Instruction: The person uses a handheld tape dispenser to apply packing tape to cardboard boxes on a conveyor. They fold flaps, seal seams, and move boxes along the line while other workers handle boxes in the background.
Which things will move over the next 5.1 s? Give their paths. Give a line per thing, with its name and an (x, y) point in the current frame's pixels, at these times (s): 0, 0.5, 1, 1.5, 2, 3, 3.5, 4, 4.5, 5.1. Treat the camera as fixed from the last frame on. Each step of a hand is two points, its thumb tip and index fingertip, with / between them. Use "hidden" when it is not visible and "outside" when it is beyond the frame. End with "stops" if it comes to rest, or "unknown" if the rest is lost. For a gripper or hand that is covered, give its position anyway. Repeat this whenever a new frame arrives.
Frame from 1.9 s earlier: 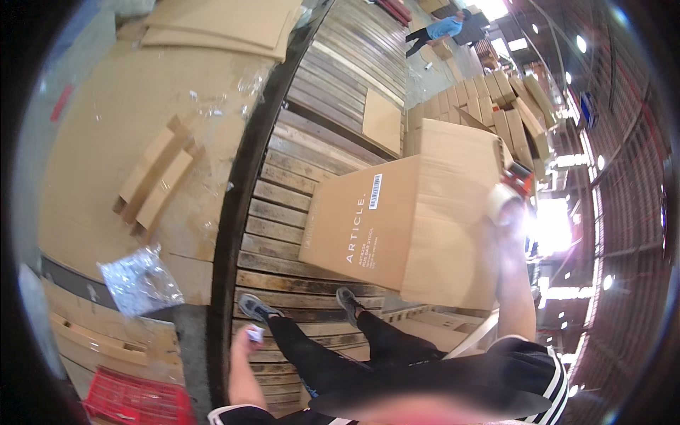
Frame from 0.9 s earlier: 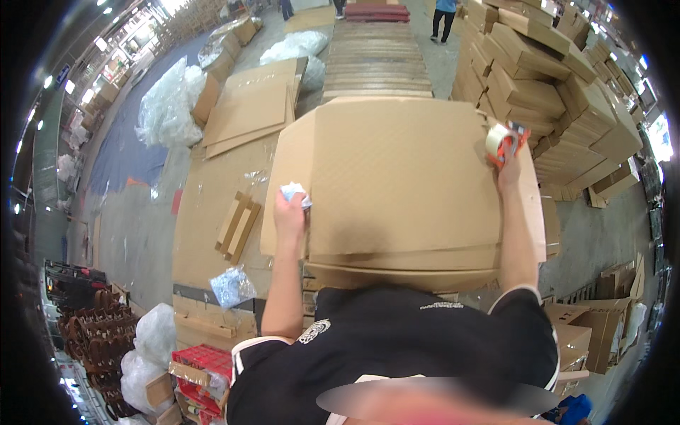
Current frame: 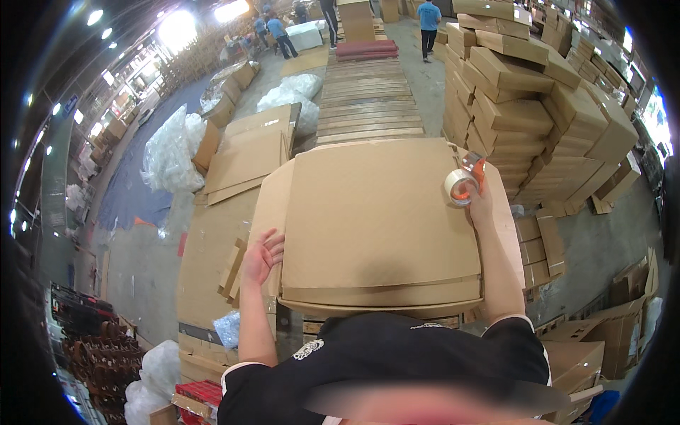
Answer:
orange tape dispenser: (464, 182) (447, 185) (439, 181) (515, 323) (457, 199) (356, 175) (361, 188) (378, 205) (374, 405) outside
large cardboard box: (380, 221) (380, 221) (380, 221) (380, 221) (331, 258) (344, 247) (337, 277) (328, 304) (260, 293) (229, 300)
left hand: (268, 232)/(280, 228) (282, 231)/(263, 222) (282, 217)/(269, 202) (336, 205)/(330, 184) (327, 251)/(321, 229) (252, 247)/(247, 243) (222, 317)/(221, 305) (323, 360)/(334, 334) (254, 333)/(268, 309) (228, 339)/(242, 322)
right hand: (467, 183)/(468, 168) (454, 185)/(455, 171) (449, 184)/(453, 169) (515, 312)/(521, 310) (444, 221)/(452, 193) (349, 179)/(356, 170) (355, 202)/(361, 194) (359, 224)/(368, 215) (335, 407)/(352, 402) (237, 423)/(249, 418)

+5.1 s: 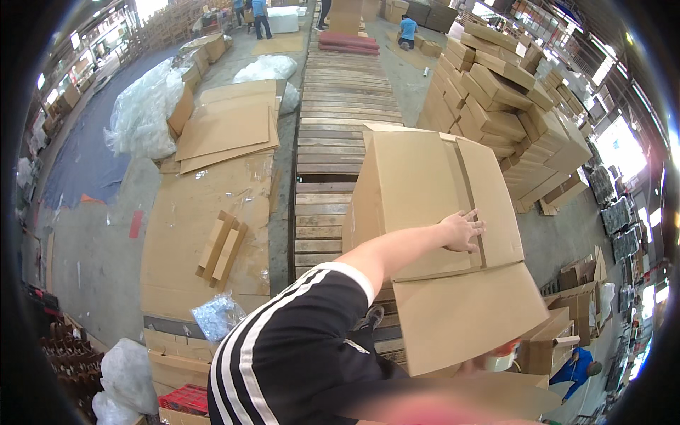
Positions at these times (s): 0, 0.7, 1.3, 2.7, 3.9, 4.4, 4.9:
orange tape dispenser: (501, 356) (511, 197) (505, 208) (483, 121) (456, 135) stops
large cardboard box: (441, 218) (479, 180) (478, 175) (465, 167) (440, 175) (446, 169) (440, 167)
left hand: (476, 249)/(483, 227) (448, 148)/(440, 138) (417, 84)/(425, 96) (455, 102)/(444, 105) (424, 97)/(420, 100) (415, 80)/(417, 79) (380, 77)/(380, 76)
right hand: (506, 342)/(510, 327) (516, 199)/(512, 188) (519, 206)/(518, 190) (494, 120)/(491, 118) (455, 73)/(460, 63) (444, 97)/(451, 89) (403, 83)/(405, 72)

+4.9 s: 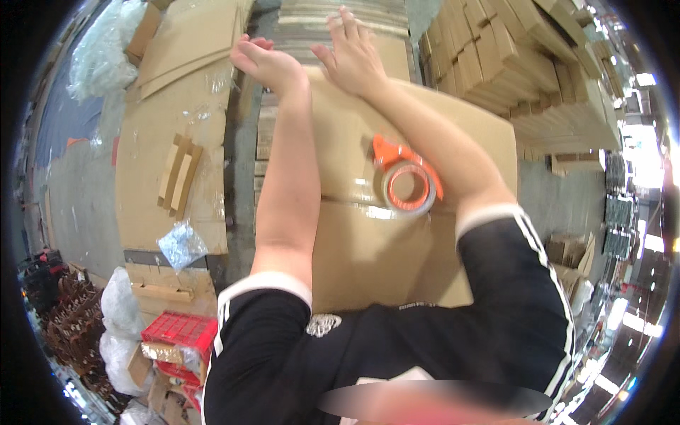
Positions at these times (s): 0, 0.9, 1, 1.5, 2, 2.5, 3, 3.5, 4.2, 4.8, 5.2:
large cardboard box: (382, 207) (403, 204) (404, 199) (422, 216) (425, 231) (430, 220) (434, 215) (452, 238) (480, 262) (440, 209) (456, 204)
left hand: (245, 47)/(255, 39) (411, 83)/(392, 82) (409, 82)/(390, 80) (432, 86)/(413, 79) (433, 105)/(410, 100) (441, 97)/(422, 94) (435, 85)/(416, 78) (442, 90)/(422, 84) (461, 90)/(437, 84) (439, 88)/(422, 79) (442, 79)/(423, 79)
right hand: (316, 46)/(331, 14) (458, 106)/(459, 108) (467, 103)/(461, 109) (451, 367)/(459, 360) (434, 337)/(446, 330) (453, 323)/(469, 311) (532, 375)/(548, 368) (529, 266)/(544, 269) (517, 360)/(515, 353) (594, 261)/(609, 259) (533, 95)/(544, 87)

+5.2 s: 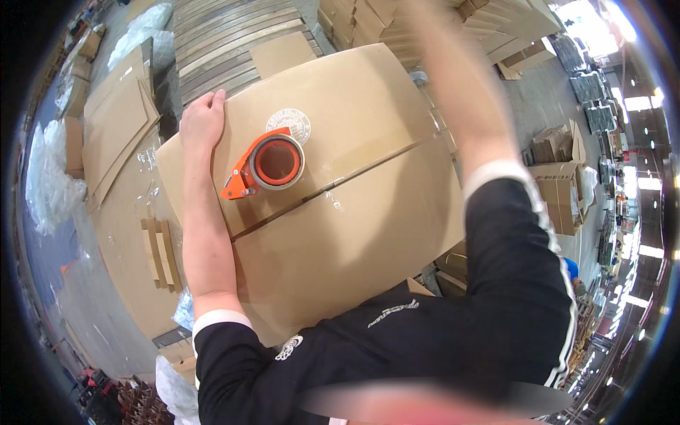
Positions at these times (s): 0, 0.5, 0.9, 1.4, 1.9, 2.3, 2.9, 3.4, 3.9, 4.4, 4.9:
orange tape dispenser: (269, 164) (269, 164) (287, 101) (322, 79) (287, 84) (322, 88) (305, 91) (306, 65) (307, 172) (307, 172) (299, 141)
large cardboard box: (324, 191) (294, 211) (290, 211) (345, 221) (322, 206) (354, 260) (384, 266) (314, 217) (270, 226) (260, 244) (260, 244)
left hand: (221, 90)/(216, 100) (204, 97)/(205, 108) (205, 98)/(208, 107) (254, 116)/(238, 122) (258, 151)/(230, 134) outside (289, 263)/(231, 257) (227, 105)/(224, 114) (202, 121)/(203, 121) (195, 134)/(198, 133) (198, 175)/(217, 140)
right hand: (340, 15)/outside (284, 115)/(274, 84) (265, 114)/(246, 104) (333, 82)/(341, 57) (320, 78)/(318, 62) (346, 108)/(347, 88) (373, 103)/(371, 87) (315, 79)/(316, 66) (202, 37)/(217, 4) (278, 134)/(280, 120) (262, 202)/(252, 159)

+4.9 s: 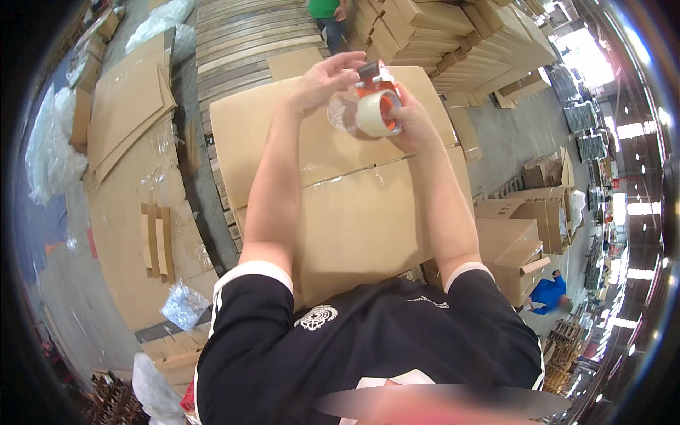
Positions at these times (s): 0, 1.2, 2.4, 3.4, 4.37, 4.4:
orange tape dispenser: (377, 102) (396, 124) (352, 139) (373, 26) (446, 113) (446, 109)
left hand: (357, 71)/(362, 61) (311, 56)/(334, 60) (333, 33)/(329, 30) (358, 122)/(312, 36) (311, 241)/(274, 229) (312, 240)/(275, 228)
right hand: (384, 115)/(378, 86) (413, 114)/(385, 101) (366, 117)/(366, 117) unknown

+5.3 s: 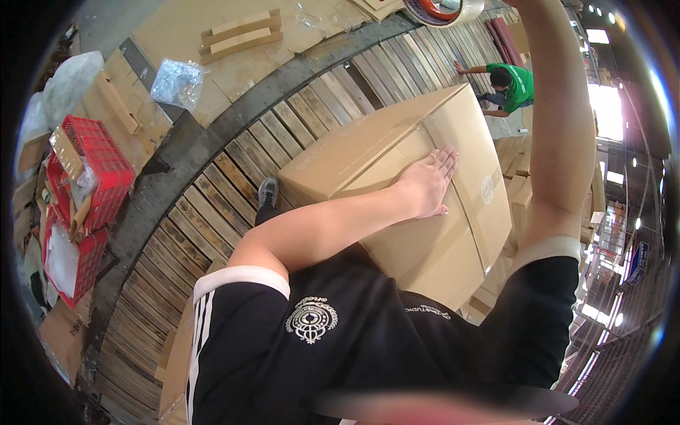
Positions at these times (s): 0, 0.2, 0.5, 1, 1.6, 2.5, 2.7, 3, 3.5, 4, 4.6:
orange tape dispenser: (441, 10) (419, 5) (402, 29) (417, 91) (503, 128) (576, 319) (587, 324) (570, 326) (541, 304) (549, 300) (532, 277)
left hand: (446, 206)/(454, 161) (448, 193)/(455, 149) unknown
right hand: outside outside (390, 8)/(390, 4) (401, 84)/(399, 81) (495, 126)/(491, 116) (569, 329)/(572, 323) (580, 333)/(581, 329) (566, 330)/(569, 325) (537, 310)/(541, 303) (545, 307)/(548, 301) (532, 281)/(531, 277)

